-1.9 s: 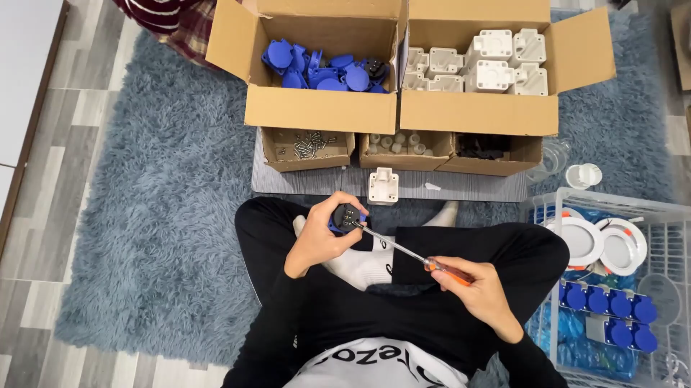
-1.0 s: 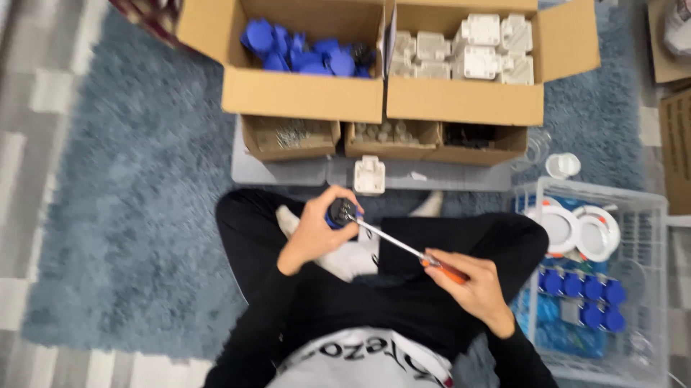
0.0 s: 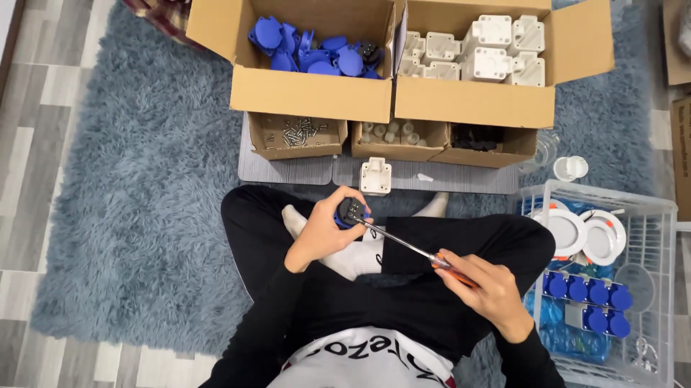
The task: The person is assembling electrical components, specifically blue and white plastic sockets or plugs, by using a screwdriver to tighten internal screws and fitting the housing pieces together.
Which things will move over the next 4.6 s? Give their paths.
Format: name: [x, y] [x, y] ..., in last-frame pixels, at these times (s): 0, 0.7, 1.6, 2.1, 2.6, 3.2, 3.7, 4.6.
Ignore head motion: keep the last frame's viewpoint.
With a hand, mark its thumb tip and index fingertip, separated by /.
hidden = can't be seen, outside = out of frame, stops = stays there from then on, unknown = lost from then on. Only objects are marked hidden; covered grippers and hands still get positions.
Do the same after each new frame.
orange-handled screwdriver: [438, 261] [431, 264] [380, 241] [391, 243] stops
blue flip-lid socket with black back: [349, 212] [345, 219] [365, 243] [378, 254] [380, 262] [377, 262] stops
left hand: [366, 226]/[363, 207] [361, 233]/[360, 216] [362, 233]/[376, 232] [372, 235]/[390, 239] [373, 243]/[393, 257] [365, 234]/[390, 245] [365, 235]/[389, 256] [363, 233]/[392, 261]
right hand: [442, 271]/[445, 250] [429, 273]/[423, 257] [382, 255]/[386, 229] [373, 269]/[376, 234] [403, 261]/[391, 248] [371, 280]/[378, 242] [385, 271]/[382, 246] [400, 255]/[387, 243]

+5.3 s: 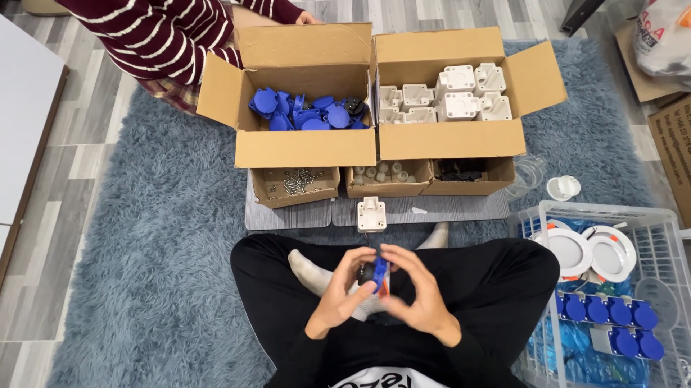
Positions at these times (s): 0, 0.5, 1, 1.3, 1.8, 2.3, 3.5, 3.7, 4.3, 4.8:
blue flip-lid socket with black back: [376, 272] [380, 267] [315, 114] hidden hidden hidden hidden hidden hidden hidden
left hand: [373, 287]/[373, 252] [381, 278]/[385, 253] [324, 117]/[302, 96] [344, 167]/[337, 154] [394, 241]/[359, 202] [386, 236]/[369, 202] [388, 233]/[375, 204] stops
right hand: [381, 300]/[382, 255] [397, 276]/[391, 257] [405, 263]/[403, 244] [414, 246]/[416, 233] [411, 228]/[410, 218] [413, 222]/[409, 218] [396, 224]/[388, 222] [397, 224]/[388, 222] [385, 225]/[377, 225] [385, 223]/[379, 224]

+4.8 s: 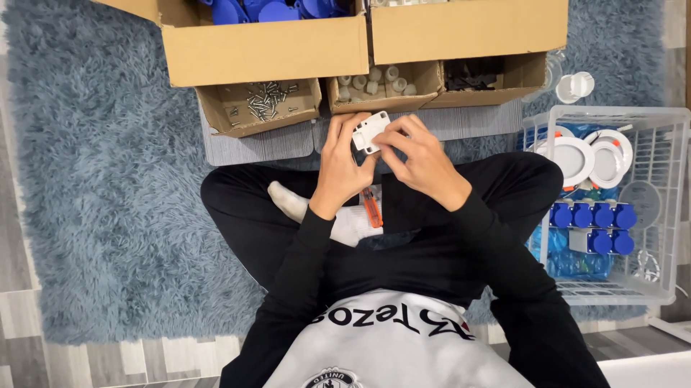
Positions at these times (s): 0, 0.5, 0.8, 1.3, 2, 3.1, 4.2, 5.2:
white plastic socket housing: [371, 133] [371, 140] [372, 143] [373, 150] [376, 174] [380, 187] [374, 193] [373, 180]
left hand: [383, 149]/[371, 115] [383, 152]/[375, 115] [383, 153]/[374, 116] [384, 160]/[376, 123] [380, 187]/[370, 154] [371, 195]/[371, 157] [378, 220]/[365, 165] [370, 206]/[364, 175]
right hand: [382, 142]/[374, 144] [377, 122]/[373, 121] [379, 124]/[374, 124] [382, 132]/[377, 129] [401, 141]/[387, 126] [386, 212]/[378, 187] [380, 206]/[376, 162] [383, 201]/[378, 156]

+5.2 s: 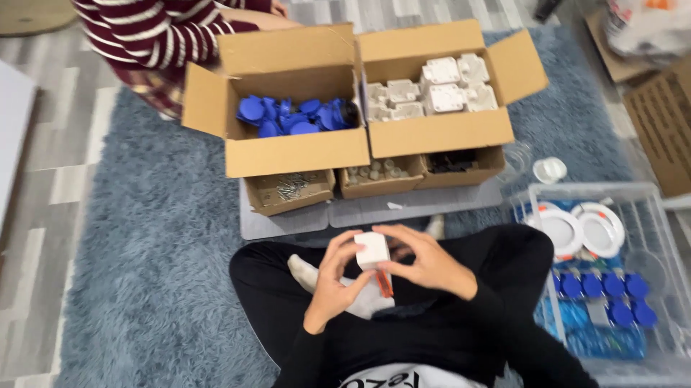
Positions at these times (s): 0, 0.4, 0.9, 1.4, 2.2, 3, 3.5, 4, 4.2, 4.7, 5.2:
white plastic socket housing: [373, 250] [410, 92] [400, 80] stops
assembled white socket with blue lid: [611, 314] hidden hidden hidden [625, 298] [368, 224] [365, 218] stops
left hand: [373, 275]/[365, 247] [352, 266]/[348, 249] [348, 257]/[345, 244] [359, 265]/[354, 251] [372, 267]/[368, 254] [359, 229]/[364, 211] [364, 220]/[356, 214] [357, 223]/[357, 215] [365, 218]/[353, 212] [354, 223]/[362, 209] [374, 217]/[364, 203]
right hand: [383, 269]/[376, 232] [420, 112]/[414, 66] [424, 80]/[436, 47] outside [617, 307]/[654, 298] [369, 240]/[368, 208] [367, 233]/[367, 203] stops

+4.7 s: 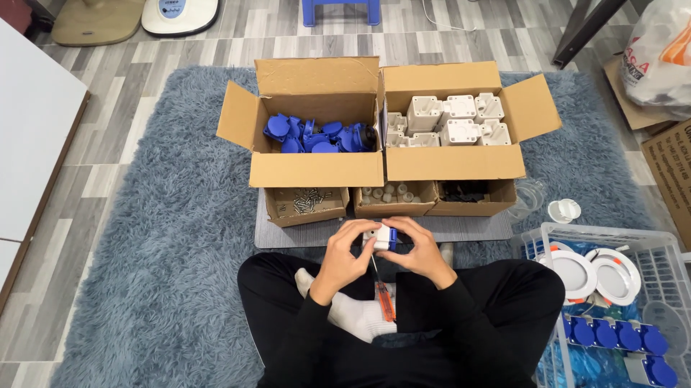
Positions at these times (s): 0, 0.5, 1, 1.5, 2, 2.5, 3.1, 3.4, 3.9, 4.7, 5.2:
orange-handled screwdriver: [382, 289] [382, 289] [382, 289] [382, 289] [381, 290] [414, 271] [477, 264] [476, 260] [472, 257] [464, 258] [464, 258]
left hand: [371, 239]/[380, 227] [391, 236]/[383, 221] [387, 214]/[390, 211] [398, 243]/[394, 229] [391, 245]/[387, 228] [392, 245]/[389, 229] [393, 248]/[390, 227] [394, 249]/[392, 228] [396, 249]/[393, 230] [392, 254]/[393, 228] [391, 255]/[390, 232]
right hand: [380, 252]/[384, 221] [381, 253]/[385, 222] [380, 253]/[385, 222] [382, 252]/[386, 224] [380, 312]/[383, 281] [424, 285]/[421, 277] [514, 271]/[504, 261] [513, 264]/[502, 256] [512, 256]/[498, 251] [487, 271]/[484, 251] [488, 271]/[488, 256]

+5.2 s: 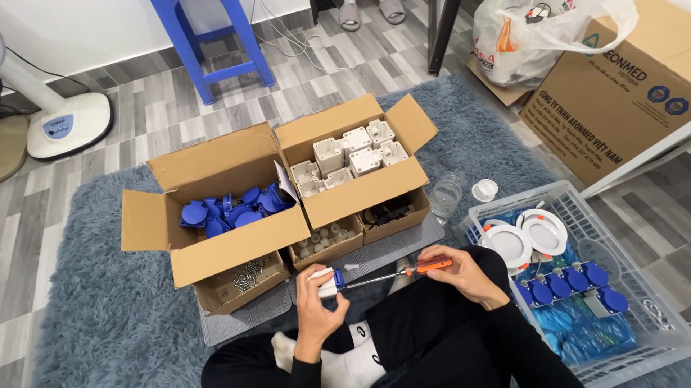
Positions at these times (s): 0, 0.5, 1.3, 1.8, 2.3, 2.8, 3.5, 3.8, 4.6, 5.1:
right hand: [429, 275]/[424, 262] [428, 271]/[422, 260] [427, 259]/[421, 249] [430, 258]/[424, 246] [430, 261]/[425, 250] [429, 264]/[423, 251] [428, 264]/[420, 251] [426, 258]/[420, 254] [426, 269]/[419, 254] [429, 258]/[422, 255]

